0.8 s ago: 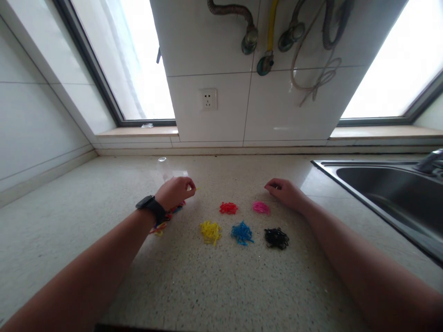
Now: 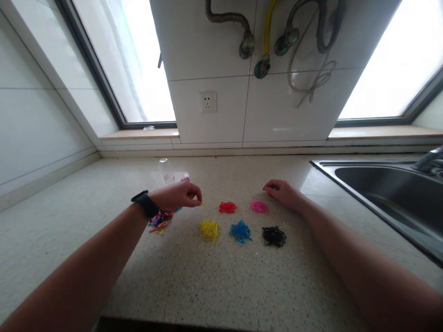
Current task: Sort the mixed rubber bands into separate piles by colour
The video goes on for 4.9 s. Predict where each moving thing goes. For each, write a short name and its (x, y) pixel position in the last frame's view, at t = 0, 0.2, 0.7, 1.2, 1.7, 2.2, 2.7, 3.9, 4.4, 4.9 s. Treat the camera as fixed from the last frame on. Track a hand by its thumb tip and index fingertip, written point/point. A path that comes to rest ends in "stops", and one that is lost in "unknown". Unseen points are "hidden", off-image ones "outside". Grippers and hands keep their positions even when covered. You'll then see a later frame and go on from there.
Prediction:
yellow rubber band: (201, 204) (202, 221) hidden hidden hidden hidden hidden hidden hidden hidden
left hand: (201, 205)/(199, 204) (202, 222)/(201, 221) (204, 211)/(203, 210) (194, 199)/(192, 199) (195, 200)/(192, 199) (195, 200)/(192, 199) (200, 200)/(198, 200) outside outside outside
right hand: (265, 189)/(264, 191) (265, 189)/(264, 191) (265, 189)/(264, 191) (265, 189)/(264, 192) (265, 190)/(264, 192) (265, 190)/(264, 192) (264, 190)/(264, 192) (264, 190)/(263, 192) (243, 183)/(241, 185) (182, 205)/(188, 201)

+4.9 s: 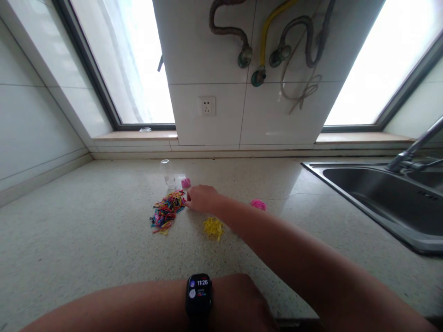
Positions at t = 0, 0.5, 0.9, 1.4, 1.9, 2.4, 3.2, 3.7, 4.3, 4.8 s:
red rubber band: (186, 196) (194, 195) (233, 196) (238, 203) hidden hidden hidden hidden hidden hidden
left hand: outside outside outside outside outside (193, 199)/(192, 200) (186, 199)/(183, 200) (186, 201)/(182, 200) (183, 201)/(183, 200) (184, 200)/(186, 201)
right hand: (184, 205)/(190, 202) (193, 200)/(195, 198) (239, 198)/(239, 199) (240, 204)/(240, 204) (259, 189)/(258, 191) (258, 187)/(257, 188) (257, 188)/(257, 190) (256, 189)/(255, 191) (254, 192)/(253, 194) (254, 193)/(253, 195)

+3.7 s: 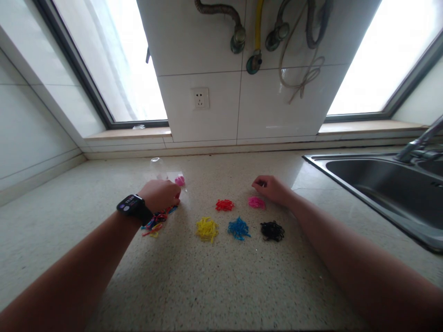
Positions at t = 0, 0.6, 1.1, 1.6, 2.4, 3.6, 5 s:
dark rubber band: hidden hidden hidden (180, 200) (196, 199) hidden hidden
left hand: (178, 200)/(175, 199) (175, 201)/(176, 199) (176, 199)/(179, 201) (175, 200)/(178, 201) (196, 201)/(195, 200) (282, 280)/(283, 274) outside
right hand: (253, 185)/(253, 188) (251, 189)/(250, 191) (251, 189)/(251, 191) (251, 190)/(250, 191) (251, 186)/(251, 188) (252, 185)/(250, 187) (177, 200)/(183, 197)

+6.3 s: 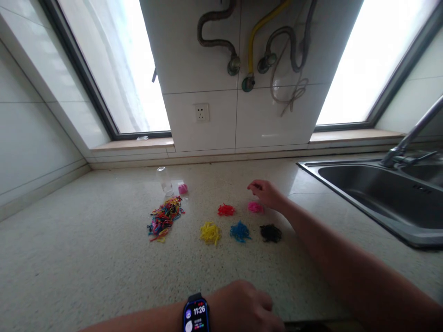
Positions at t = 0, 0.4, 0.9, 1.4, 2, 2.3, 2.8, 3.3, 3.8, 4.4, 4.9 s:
black rubber band: hidden hidden hidden hidden hidden hidden (176, 198) (206, 195) (263, 227) hidden hidden
left hand: outside (267, 292)/(279, 296) (178, 188)/(180, 188) (178, 196)/(178, 198) (179, 197)/(177, 198) (179, 197)/(177, 198) (178, 197)/(176, 198) (202, 199)/(200, 198) (261, 229)/(259, 229) (271, 248)/(271, 247) (276, 324)/(277, 320)

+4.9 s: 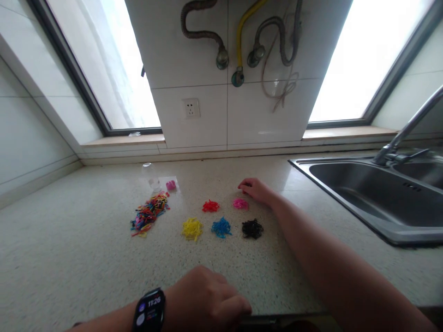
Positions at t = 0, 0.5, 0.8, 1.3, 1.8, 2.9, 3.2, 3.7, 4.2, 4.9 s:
blue rubber band: hidden hidden hidden hidden hidden (163, 212) (165, 210) (184, 202) (220, 228) hidden
left hand: (242, 317)/(245, 313) (242, 322)/(245, 313) (241, 327)/(242, 314) (241, 330)/(241, 313) (241, 331)/(240, 312) outside/(240, 313) (240, 330)/(241, 313) outside/(240, 313) (241, 329)/(241, 312) (236, 328)/(243, 315)
right hand: (242, 187)/(239, 189) (241, 187)/(239, 190) (239, 187)/(237, 188) (182, 198)/(183, 199) (167, 207)/(172, 203) (167, 209)/(170, 208) (169, 207)/(170, 207) (188, 203)/(188, 204) (223, 229)/(220, 228) (243, 190)/(242, 194)

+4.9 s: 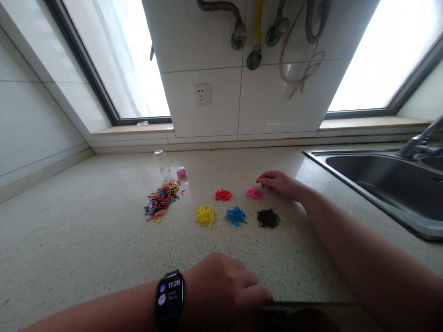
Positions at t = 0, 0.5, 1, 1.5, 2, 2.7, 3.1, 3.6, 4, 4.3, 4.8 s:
red rubber band: (183, 192) (183, 192) (185, 193) (186, 194) (213, 193) hidden hidden hidden hidden hidden hidden
left hand: (258, 314)/(265, 302) (257, 315)/(263, 303) (183, 187)/(182, 188) (187, 193)/(182, 196) (213, 190)/(212, 193) (235, 245)/(231, 253) (249, 297)/(250, 292) (246, 297)/(251, 293) (248, 298)/(251, 292) stops
right hand: (258, 180)/(256, 184) (260, 180)/(258, 184) (258, 182)/(258, 185) (258, 182)/(258, 185) (256, 176)/(256, 180) (258, 177)/(258, 181) (257, 179)/(257, 183) (256, 180)/(257, 184) (250, 173)/(248, 177) (209, 179)/(208, 180) (178, 198)/(181, 196)

